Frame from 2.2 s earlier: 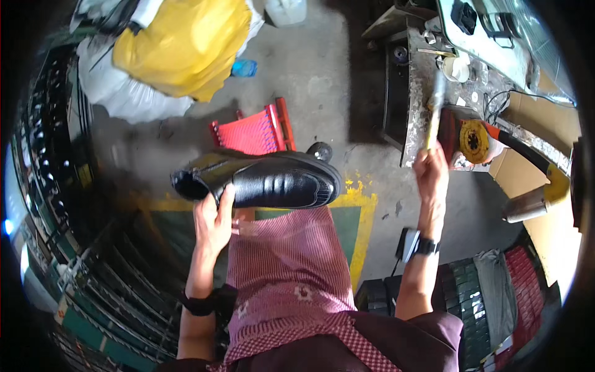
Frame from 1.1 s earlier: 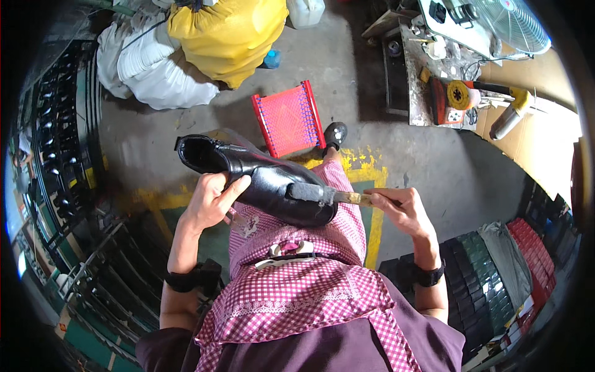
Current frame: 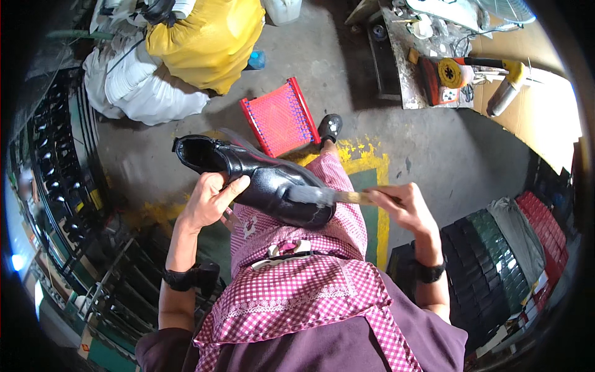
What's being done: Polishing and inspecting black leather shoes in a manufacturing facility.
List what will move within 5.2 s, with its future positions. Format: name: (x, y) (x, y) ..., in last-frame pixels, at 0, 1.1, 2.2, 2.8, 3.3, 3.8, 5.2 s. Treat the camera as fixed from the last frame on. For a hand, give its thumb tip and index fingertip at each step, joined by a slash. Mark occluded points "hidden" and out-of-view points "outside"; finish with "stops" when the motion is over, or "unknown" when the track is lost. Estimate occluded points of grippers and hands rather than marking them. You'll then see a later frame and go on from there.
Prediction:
black leather ankle boot: (258, 183) (288, 176) (325, 133) (323, 104) (325, 98) (267, 109) (157, 315)
wooden-handled hammer: (337, 196) (358, 187) (424, 93) (430, 34) (416, 25) (416, 25) hidden
small thread snips: (228, 219) hidden hidden hidden hidden (294, 140) (179, 266)
left hand: (244, 184)/(242, 189) (261, 162)/(241, 182) (303, 132)/(294, 138) (319, 119)/(312, 126) (324, 115)/(321, 118) (270, 124)/(272, 127) (203, 297)/(203, 289)
right hand: (375, 197)/(369, 193) (372, 192)/(368, 188) (413, 118)/(407, 112) (421, 42)/(421, 42) (403, 52)/(401, 52) (286, 152)/(284, 147) (186, 276)/(174, 260)

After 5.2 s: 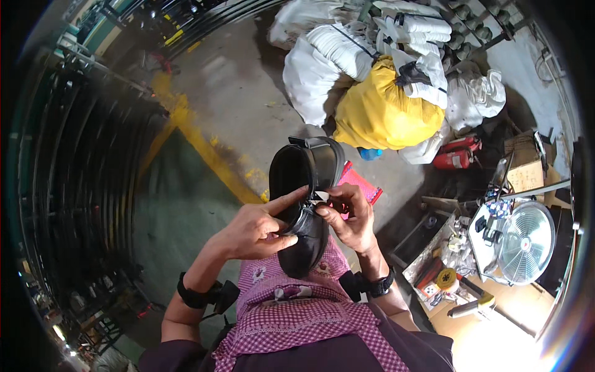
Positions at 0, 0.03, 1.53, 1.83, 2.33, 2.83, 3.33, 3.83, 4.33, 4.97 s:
black leather ankle boot: (305, 205) (303, 206) (126, 100) (128, 60) (145, 11) outside outside outside (169, 4) (173, 12)
small thread snips: (325, 200) (324, 201) (162, 89) (188, 50) hidden hidden hidden hidden hidden hidden
black metal shoe rack with boots: outside outside outside outside outside outside outside outside outside (190, 22)
left hand: (290, 239)/(285, 232) (289, 241)/(285, 234) (164, 129)/(166, 131) (154, 81)/(154, 84) (153, 25)/(154, 25) (158, 90)/(161, 92) (151, 83)/(154, 86) (135, 11)/(140, 18) (143, 5)/(147, 5) (147, 19)/(154, 16)
right hand: (318, 212)/(329, 192) (317, 213)/(328, 192) (162, 85)/(169, 77) (184, 55)/(195, 48) (183, 30)/(192, 25) (181, 8)/(184, 6) (175, 4)/(181, 6) outside outside outside

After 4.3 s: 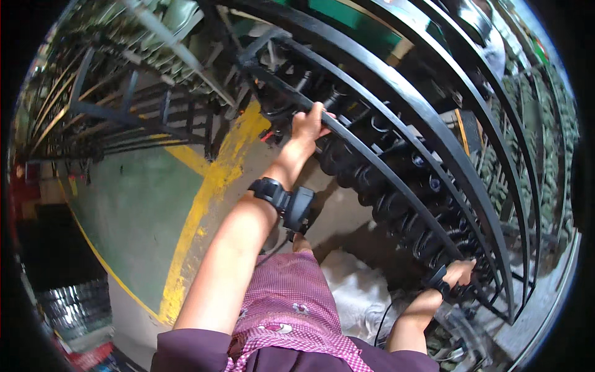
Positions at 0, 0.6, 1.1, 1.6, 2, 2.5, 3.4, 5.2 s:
black leather ankle boot: (342, 153) (302, 196) (257, 235) (226, 251) (181, 271) (149, 278) (122, 290) (112, 298)
black metal shoe rack with boots: (400, 158) (333, 175) (301, 195) (289, 226) (272, 231) (211, 219) (155, 240) (145, 261)
left hand: (321, 104)/(325, 112) (231, 204)/(248, 212) (204, 255)/(215, 255) (187, 293)/(194, 290) (153, 297)/(159, 297) (134, 297)/(139, 295) (121, 305)/(122, 303) (108, 314)/(111, 315)
right hand: (473, 265)/(465, 268) (448, 284)/(443, 281) (436, 278)/(431, 276) (413, 281)/(409, 277) (356, 277)/(352, 274) (261, 276)/(266, 276) (146, 279)/(148, 272) (133, 299)/(133, 294)

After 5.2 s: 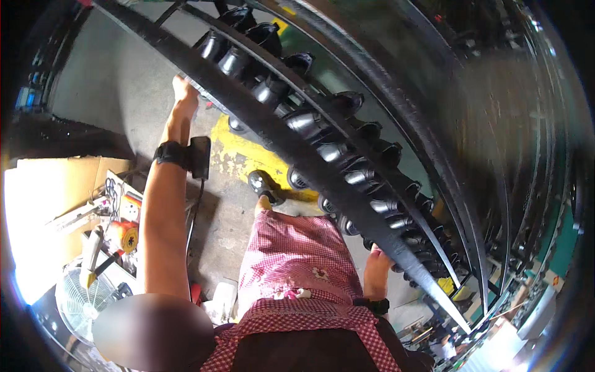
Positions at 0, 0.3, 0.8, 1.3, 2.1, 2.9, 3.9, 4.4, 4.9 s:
black leather ankle boot: (271, 90) (249, 86) (221, 106) (205, 125) (169, 149) (175, 148) stops
small thread snips: hidden hidden hidden hidden hidden hidden (302, 187) (289, 217) (293, 225)
black metal shoe rack with boots: (339, 149) (325, 125) (277, 124) (288, 127) (293, 129) (311, 45) stops
left hand: (201, 64)/(200, 71) (180, 58)/(185, 67) (147, 97)/(155, 108) (135, 134)/(140, 137) (171, 196)/(179, 190) (273, 270)/(274, 270) (246, 253)/(247, 251) (216, 292)/(222, 289) outside/(283, 368)
right hand: (379, 239)/(387, 238) (382, 203)/(389, 205) (371, 192)/(372, 196) (376, 224)/(365, 227) (393, 213)/(375, 220) (303, 211)/(309, 208) (297, 191)/(299, 192) (283, 218)/(280, 216) (287, 226)/(283, 226)

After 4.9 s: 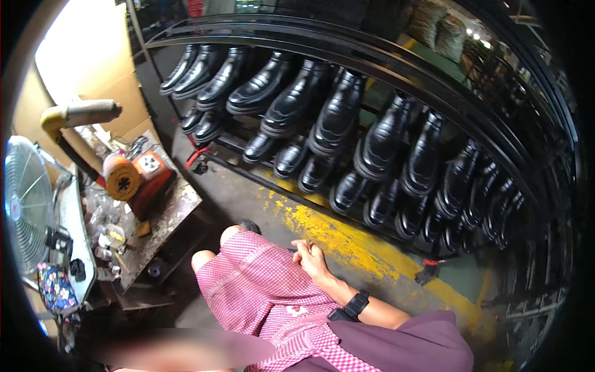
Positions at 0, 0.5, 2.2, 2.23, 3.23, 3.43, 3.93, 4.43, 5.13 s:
small thread snips: (308, 246) hidden (228, 140) (228, 138) (246, 117) (249, 119) (254, 109) (216, 130) (215, 122)
black leather ankle boot: (263, 146) (263, 146) (263, 146) (263, 146) (254, 138) (256, 138) (265, 128) (264, 135) (264, 135)
right hand: (300, 243)/(293, 247) (293, 246)/(287, 249) (216, 136)/(221, 148) (215, 133)/(221, 145) (237, 110)/(234, 116) (238, 110)/(241, 112) (245, 101)/(246, 107) (205, 132)/(207, 137) (206, 121)/(211, 128)

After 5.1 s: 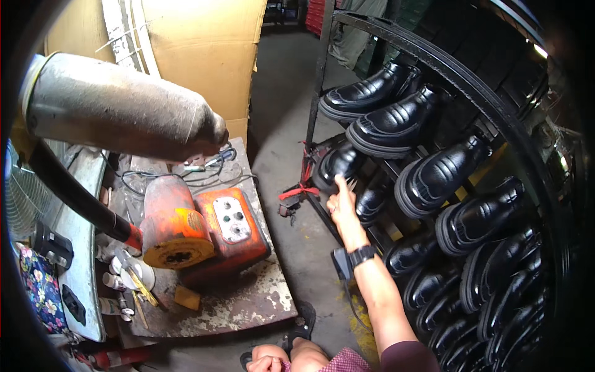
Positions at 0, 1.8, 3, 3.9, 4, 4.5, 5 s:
small thread snips: (351, 185) outside outside outside outside outside outside
black leather ankle boot: (338, 166) outside outside hidden hidden outside outside
left hand: (278, 360)/(278, 360) outside outside outside outside outside outside
right hand: (337, 176)/(339, 189) outside outside outside outside outside/(342, 370) outside

